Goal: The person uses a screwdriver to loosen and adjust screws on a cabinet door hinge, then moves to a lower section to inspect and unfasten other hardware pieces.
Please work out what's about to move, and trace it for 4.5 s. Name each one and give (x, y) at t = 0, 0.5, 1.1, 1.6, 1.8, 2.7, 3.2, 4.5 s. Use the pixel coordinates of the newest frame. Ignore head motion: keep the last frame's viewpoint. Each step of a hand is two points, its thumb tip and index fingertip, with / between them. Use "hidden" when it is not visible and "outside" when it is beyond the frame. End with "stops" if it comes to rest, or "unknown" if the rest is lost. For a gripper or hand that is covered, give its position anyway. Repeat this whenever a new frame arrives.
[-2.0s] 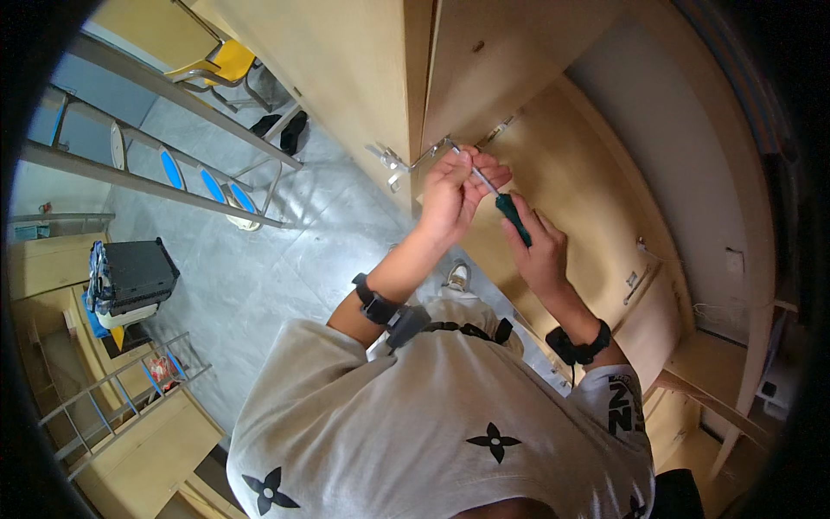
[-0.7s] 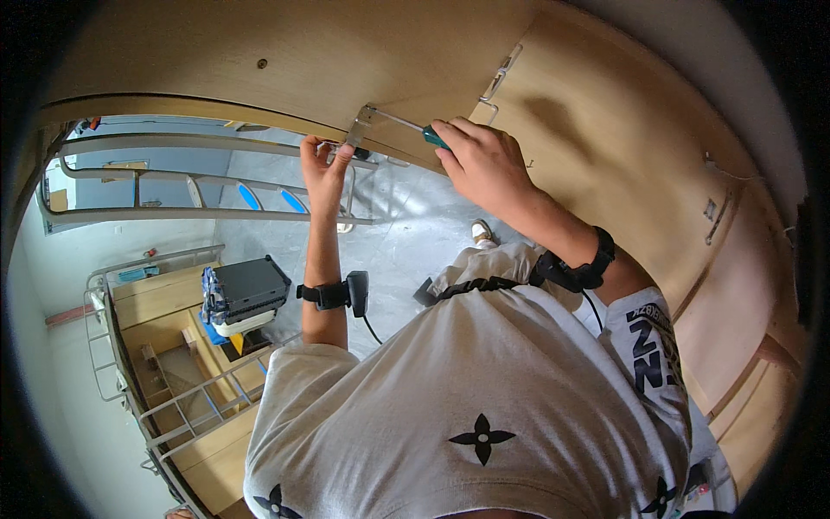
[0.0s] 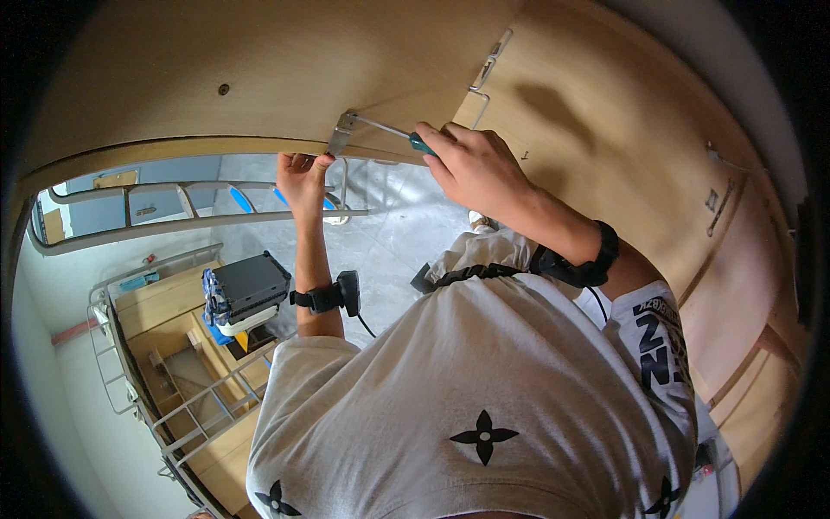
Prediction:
green-handled screwdriver: (411, 138) (414, 141) (414, 147) (408, 141) (407, 144) (585, 207) (572, 194) (473, 173)
left hand: (331, 151)/(308, 141) (335, 154)/(304, 134) (344, 161)/(320, 138) (336, 154)/(307, 139) (337, 159)/(306, 143) (522, 158)/(520, 147) (519, 150)/(519, 149) (403, 134)/(413, 128)
right hand: (433, 157)/(427, 131) (429, 152)/(419, 147) (426, 157)/(420, 139) (450, 165)/(429, 128) (436, 161)/(426, 141) (592, 231)/(588, 237) (580, 217)/(576, 218) (500, 193)/(494, 199)

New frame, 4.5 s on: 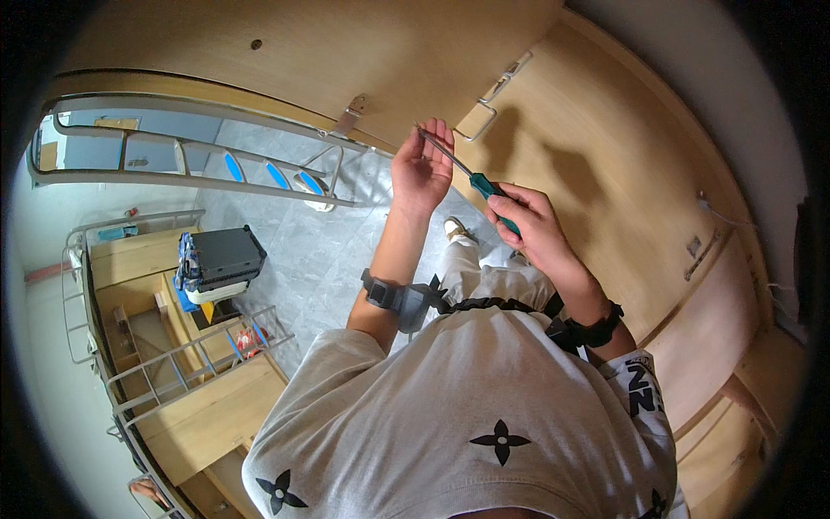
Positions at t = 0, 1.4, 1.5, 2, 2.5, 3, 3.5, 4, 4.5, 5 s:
green-handled screwdriver: (472, 176) (421, 150) (419, 148) (429, 143) (433, 148) (441, 141) (438, 144) (428, 152) (441, 145) (434, 142)
small metal screw: (419, 130) (365, 108) (364, 108) (363, 109) (369, 106) (377, 102) (375, 101) (372, 103) (387, 98) (377, 101)
left hand: (412, 129)/(423, 125) (364, 113)/(371, 102) (363, 113)/(370, 103) (395, 114)/(403, 109) (412, 119)/(416, 111) (412, 118)/(418, 108) (406, 116)/(414, 103) (404, 119)/(409, 110) stops
right hand: (495, 200)/(488, 205) (440, 173)/(444, 180) (440, 172)/(442, 170) (467, 190)/(477, 145) (466, 192)/(487, 167) (486, 186)/(501, 162) (479, 195)/(494, 165) (470, 202)/(478, 172) (501, 165)/(492, 166) (483, 185)/(501, 164)

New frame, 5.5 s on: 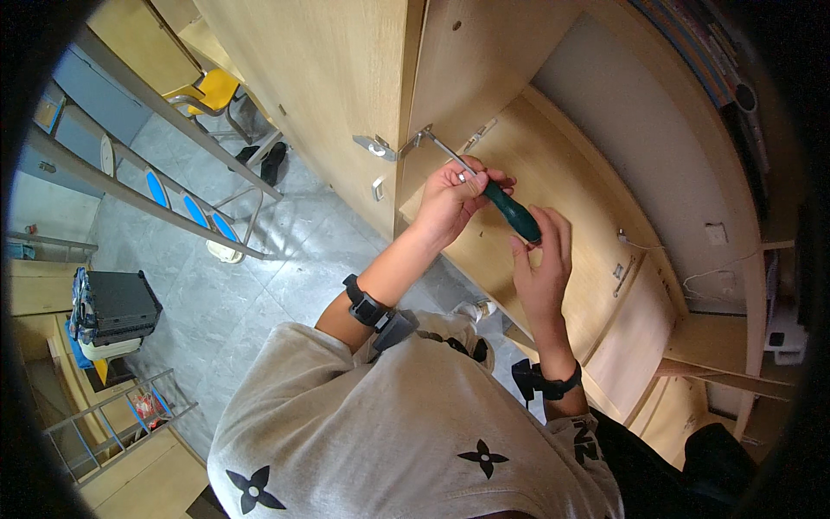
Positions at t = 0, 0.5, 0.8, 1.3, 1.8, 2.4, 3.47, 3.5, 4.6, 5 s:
left hand: (482, 174)/(485, 168) (496, 199)/(497, 172) (496, 195)/(497, 170) (486, 195)/(490, 173) (494, 194)/(497, 170) (491, 188)/(492, 172) (452, 154)/(457, 149) (452, 153)/(457, 148) stops
right hand: (524, 227)/(532, 210) (535, 213)/(519, 221) (524, 224)/(536, 204) (523, 220)/(513, 221) (539, 211)/(520, 210) (515, 224)/(525, 203) (501, 213)/(507, 178) (502, 212)/(507, 178) (501, 214)/(487, 196) (495, 217)/(491, 183)

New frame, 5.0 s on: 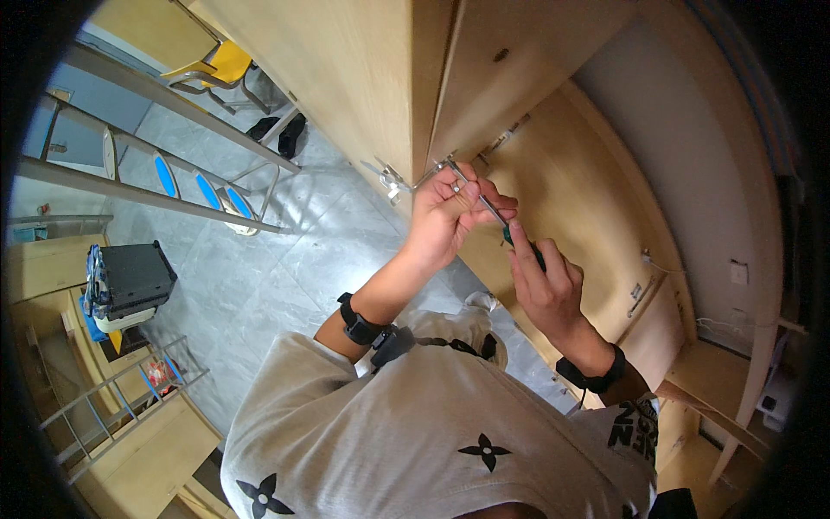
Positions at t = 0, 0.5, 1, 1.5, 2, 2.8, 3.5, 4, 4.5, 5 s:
green-handled screwdriver: (503, 226) (506, 213) (487, 213) (546, 304) (547, 278) (508, 259) (498, 227) (494, 224) (495, 225) (501, 223)
small metal screw: hidden hidden hidden hidden hidden (453, 195) (420, 154) (430, 156) stops
left hand: (470, 178)/(478, 177) (466, 172)/(476, 172) (464, 213)/(476, 199) (497, 225)/(499, 218) (488, 228)/(487, 229) (447, 190)/(460, 196) (423, 163)/(431, 159) (431, 169)/(445, 163) (463, 187)/(471, 185) (485, 200)/(487, 190)
right hand: (515, 259)/(516, 224) (519, 246)/(516, 219) (525, 242)/(506, 221) (547, 321)/(551, 305) (549, 296)/(555, 276) (520, 282)/(517, 259) (508, 256)/(513, 224) (504, 251)/(504, 227) (524, 278)/(541, 248) (541, 270)/(548, 249)

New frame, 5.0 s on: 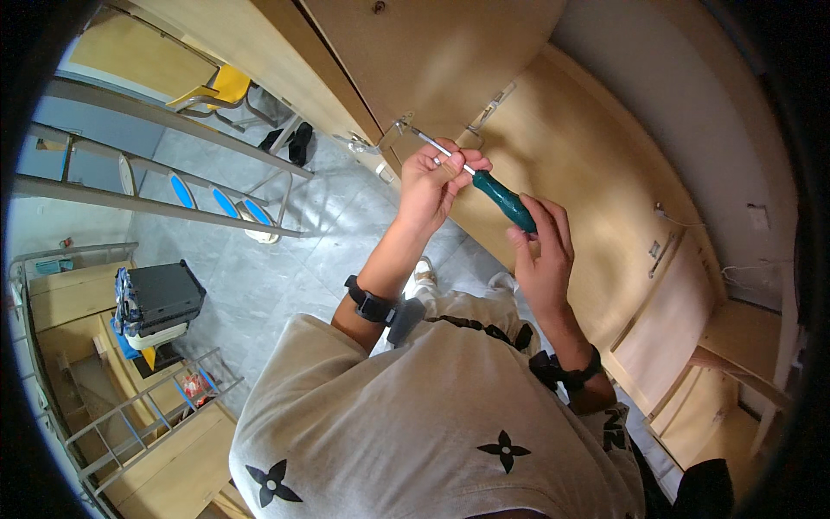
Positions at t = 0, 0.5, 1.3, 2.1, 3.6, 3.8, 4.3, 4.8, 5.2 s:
left hand: (458, 157)/(459, 148) (488, 193)/(487, 177) (494, 193)/(493, 173) (496, 182)/(490, 166) (440, 155)/(459, 139) (439, 148)/(448, 142) (440, 140)/(444, 133) (431, 136)/(434, 130) (432, 143)/(437, 136)
right hand: (523, 216)/(528, 195) (507, 233)/(525, 197) (517, 228)/(528, 203) (531, 215)/(538, 193) (508, 190)/(493, 191) (490, 212)/(493, 178) (500, 202)/(496, 170) (497, 200)/(490, 168) (496, 201)/(483, 188)

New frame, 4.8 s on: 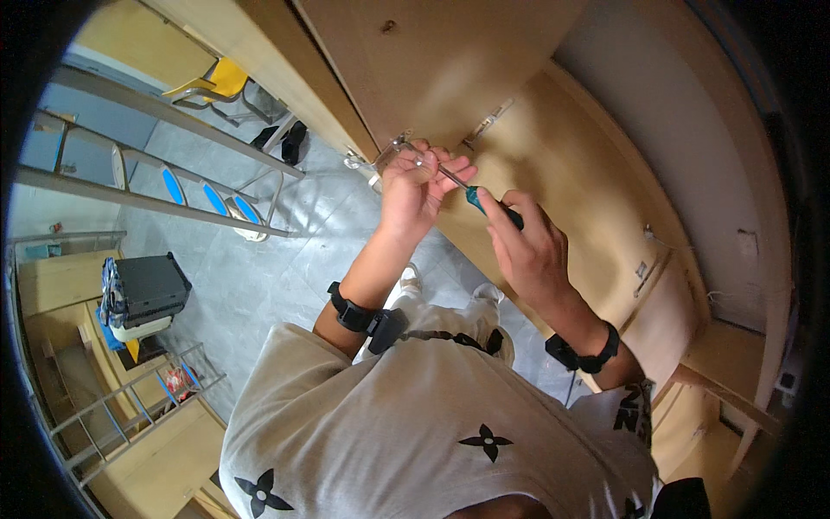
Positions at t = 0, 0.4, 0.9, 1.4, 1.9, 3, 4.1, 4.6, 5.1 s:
green-handled screwdriver: (468, 191) (463, 194) (473, 192) (471, 196) (477, 189) (457, 179) (493, 222) (484, 233) (461, 303)
left hand: (431, 152)/(434, 146) (432, 160)/(437, 153) (434, 166)/(441, 146) (482, 203)/(477, 185) (493, 214)/(499, 183) (419, 169)/(435, 144) (366, 176)/(369, 160) (377, 176)/(390, 181) (377, 168)/(382, 162)
right hand: (493, 223)/(489, 191) (491, 225)/(479, 209) (516, 232)/(533, 207) (506, 243)/(510, 224) (538, 216)/(527, 211) (481, 219)/(486, 189) (511, 236)/(501, 219) (500, 247)/(493, 239) (472, 314)/(471, 304)

